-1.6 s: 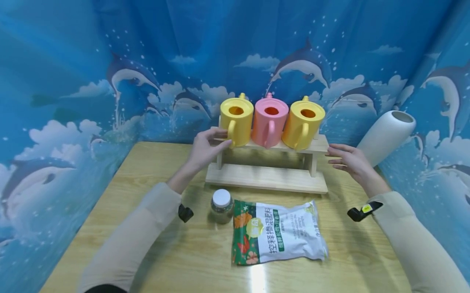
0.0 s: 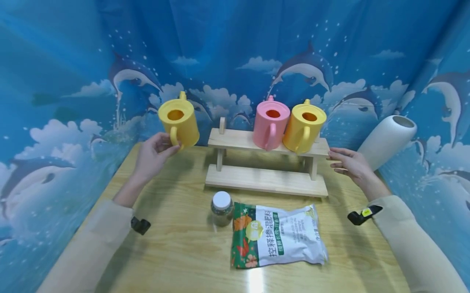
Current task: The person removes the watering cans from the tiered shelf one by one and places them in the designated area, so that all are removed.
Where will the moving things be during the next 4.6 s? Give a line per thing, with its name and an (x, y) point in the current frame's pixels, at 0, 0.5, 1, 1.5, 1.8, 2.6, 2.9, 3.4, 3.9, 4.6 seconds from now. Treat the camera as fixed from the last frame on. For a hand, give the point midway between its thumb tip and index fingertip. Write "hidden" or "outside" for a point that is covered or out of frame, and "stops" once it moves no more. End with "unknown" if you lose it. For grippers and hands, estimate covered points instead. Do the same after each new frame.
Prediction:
yellow watering can: (179, 123) (186, 143) (191, 150) stops
pink watering can: (271, 125) (271, 125) (271, 125) (271, 125) (271, 125) (271, 125) (271, 125) (271, 124) (255, 112) (177, 110)
left hand: (178, 143) (182, 159) (186, 165) (182, 159) (179, 142) (260, 132) (271, 136) (275, 136) (251, 126) (172, 125)

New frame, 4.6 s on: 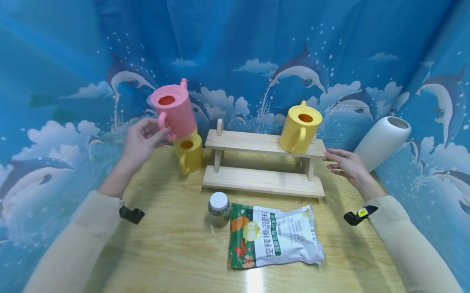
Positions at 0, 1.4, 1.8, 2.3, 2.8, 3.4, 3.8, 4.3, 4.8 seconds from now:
pink watering can: (174, 112) (150, 151) stops
left hand: (169, 126) (145, 163) (139, 157) (159, 132) (232, 122) (283, 132) (298, 137) (303, 142) (291, 135)

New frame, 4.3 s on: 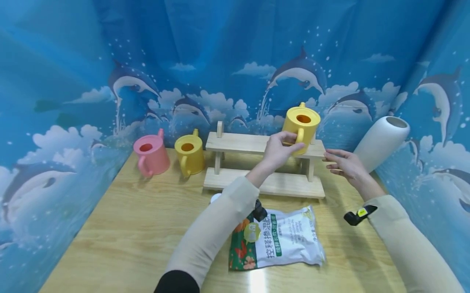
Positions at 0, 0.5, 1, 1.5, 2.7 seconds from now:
yellow watering can: (300, 129) (295, 127) (260, 120) (204, 139) (160, 184)
left hand: (301, 142) (289, 136) (248, 132) (190, 156) (149, 204)

